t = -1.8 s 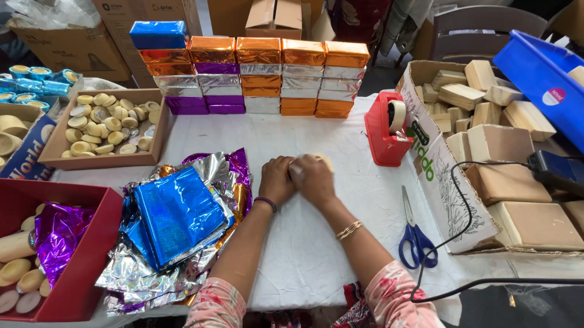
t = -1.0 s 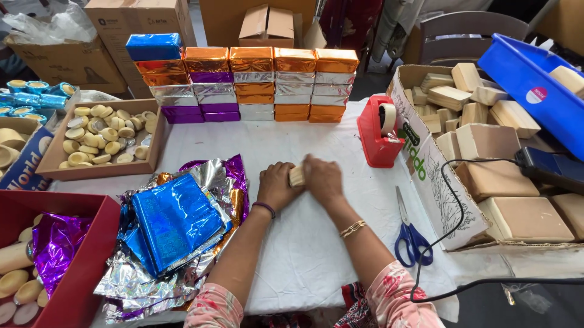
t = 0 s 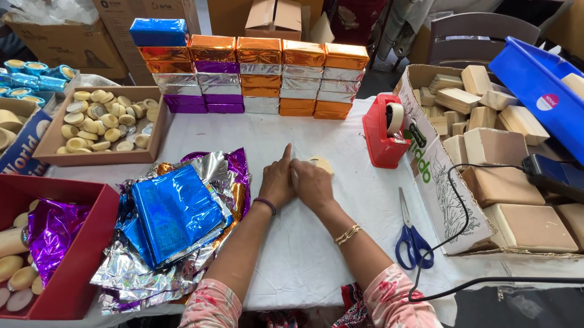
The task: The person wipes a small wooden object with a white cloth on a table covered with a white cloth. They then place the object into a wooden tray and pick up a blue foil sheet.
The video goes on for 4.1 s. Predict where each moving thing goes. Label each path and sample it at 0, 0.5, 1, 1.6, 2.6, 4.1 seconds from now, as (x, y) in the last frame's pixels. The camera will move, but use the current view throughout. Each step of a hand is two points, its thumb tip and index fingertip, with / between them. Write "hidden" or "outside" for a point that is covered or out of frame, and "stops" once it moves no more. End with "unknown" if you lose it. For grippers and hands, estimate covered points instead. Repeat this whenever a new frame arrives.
small pale wooden block: (318, 166) (302, 165) (302, 169) (308, 162) (306, 165) (296, 175)
left hand: (299, 178)/(286, 144) (305, 166)/(298, 159) (301, 186)/(299, 168) (298, 183)/(289, 174) (300, 186)/(293, 174) (302, 188)/(295, 173)
right hand: (297, 166)/(298, 167) (305, 158)/(306, 155) (311, 158)/(309, 154) (290, 172)/(290, 169) (292, 168)/(293, 167) (296, 168)/(295, 165)

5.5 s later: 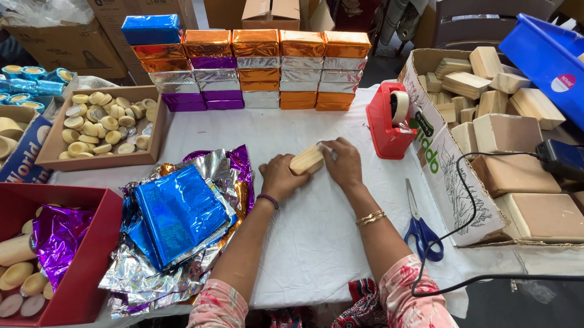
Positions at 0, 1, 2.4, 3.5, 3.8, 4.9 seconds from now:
small white wiping cloth: (325, 149) (321, 146) (300, 156) (299, 160) (311, 155) (332, 152)
left hand: (311, 178)/(299, 165) (307, 175)/(299, 161) (301, 175)/(293, 167) (302, 175)/(280, 136) (308, 180)/(282, 136) (308, 163)/(298, 150)
right hand: (323, 148)/(323, 143) (316, 149)/(315, 142) (294, 160)/(296, 156) (297, 163)/(298, 157) (306, 158)/(308, 152) (337, 135)/(333, 134)

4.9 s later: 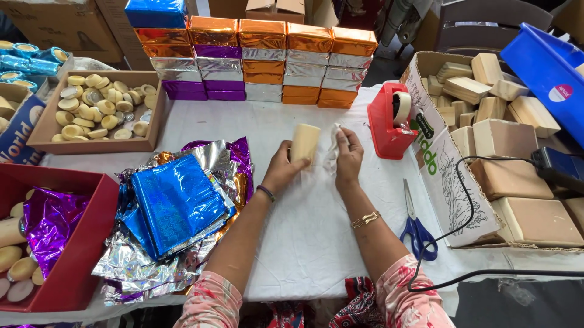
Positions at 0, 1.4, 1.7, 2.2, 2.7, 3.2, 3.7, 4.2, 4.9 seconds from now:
small pale wooden block: (305, 145) (294, 148) (299, 155) (295, 150) (292, 145) (285, 142) (282, 142) (295, 144) (307, 154)
small white wiping cloth: (333, 149) (301, 164) (315, 145) (305, 162) (300, 162) (292, 166) (293, 171) (308, 171) (322, 142)
left hand: (309, 158)/(299, 145) (285, 137)/(290, 123) (294, 140)/(302, 126) (287, 137)/(292, 124) (282, 134)/(283, 120) (273, 130)/(277, 118) (272, 134)/(272, 120) (282, 133)/(288, 120) (299, 141)/(300, 125)
right hand: (339, 132)/(335, 131) (300, 161)/(299, 155) (311, 144)/(310, 139) (305, 150)/(305, 146) (298, 155)/(295, 151) (291, 166)/(288, 162) (291, 172)/(288, 167) (299, 164)/(297, 160) (323, 139)/(322, 134)

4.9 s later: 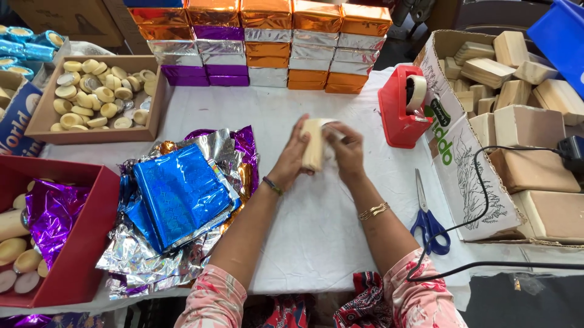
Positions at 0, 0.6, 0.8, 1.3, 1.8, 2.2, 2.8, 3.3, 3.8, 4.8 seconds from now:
small pale wooden block: (313, 145) (297, 132) (318, 151) (314, 144) (314, 144) (319, 147) (300, 131) (301, 134) (307, 129) (289, 127)
small white wiping cloth: (328, 133) (308, 157) (338, 133) (328, 135) (328, 134) (335, 142) (312, 149) (312, 146) (321, 143) (298, 136)
left hand: (305, 132)/(306, 115) (284, 122)/(288, 105) (313, 136)/(320, 123) (304, 131)/(316, 131) (307, 132)/(315, 131) (315, 134)/(322, 132) (290, 124)/(296, 123) (294, 126)/(297, 124) (310, 131)/(300, 121) (273, 116)/(276, 104)
right hand: (330, 130)/(329, 125) (302, 159)/(300, 154) (336, 128)/(334, 121) (326, 132)/(324, 124) (329, 129)/(327, 123) (332, 129)/(330, 123) (313, 138)/(310, 133) (316, 138)/(313, 132) (318, 134)/(318, 125) (302, 144)/(301, 134)

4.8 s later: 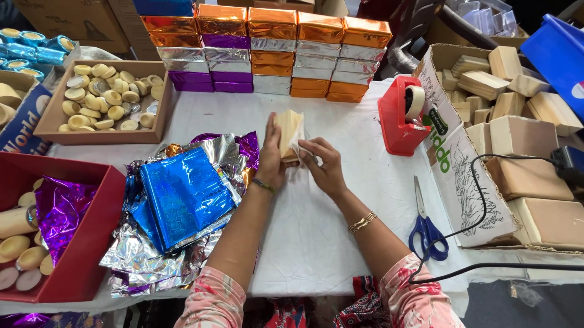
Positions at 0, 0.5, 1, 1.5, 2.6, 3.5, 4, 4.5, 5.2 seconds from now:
small pale wooden block: (289, 135) (284, 137) (283, 136) (293, 143) (310, 151) (311, 153) (311, 151) (319, 152) (276, 133)
small white wiping cloth: (298, 144) (295, 144) (291, 144) (302, 139) (327, 133) (325, 153) (326, 153) (327, 131) (296, 166)
left hand: (275, 124)/(277, 112) (279, 125)/(290, 130) (269, 124)/(275, 113) (286, 129)/(289, 114) (305, 137)/(311, 128) (309, 138)/(318, 142) (305, 137)/(315, 143) (316, 145)/(306, 126) (267, 126)/(264, 117)
right hand: (302, 152)/(301, 142) (295, 158)/(292, 145) (290, 159)/(287, 147) (295, 155)/(293, 142) (330, 141)/(328, 132) (316, 143)/(319, 144) (320, 138)/(323, 134) (337, 138)/(328, 124) (304, 151)/(296, 136)

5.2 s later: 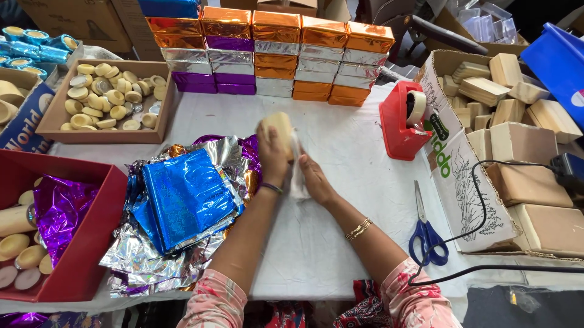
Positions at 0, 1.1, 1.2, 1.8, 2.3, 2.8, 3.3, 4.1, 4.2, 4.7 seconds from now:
small pale wooden block: (278, 135) (279, 135) (298, 145) (300, 146) (304, 140) (310, 142) (308, 145) (282, 140) (279, 141) (281, 145)
small white wiping cloth: (297, 169) (297, 175) (315, 169) (321, 167) (319, 161) (323, 155) (321, 153) (292, 171) stops
left hand: (270, 128)/(267, 119) (269, 129)/(266, 120) (292, 136)/(287, 124) (293, 136)/(289, 125) (299, 139)/(290, 125) (308, 145)/(297, 125) (310, 142)/(304, 129) (274, 132)/(277, 125) stops
right hand: (306, 153)/(298, 138) (302, 154)/(292, 137) (316, 146)/(305, 131) (314, 149)/(314, 125) (309, 152)/(325, 125) (321, 150)/(311, 147) (317, 149)/(308, 147) (294, 161)/(284, 162) (292, 158)/(283, 155) (294, 160)/(285, 162)

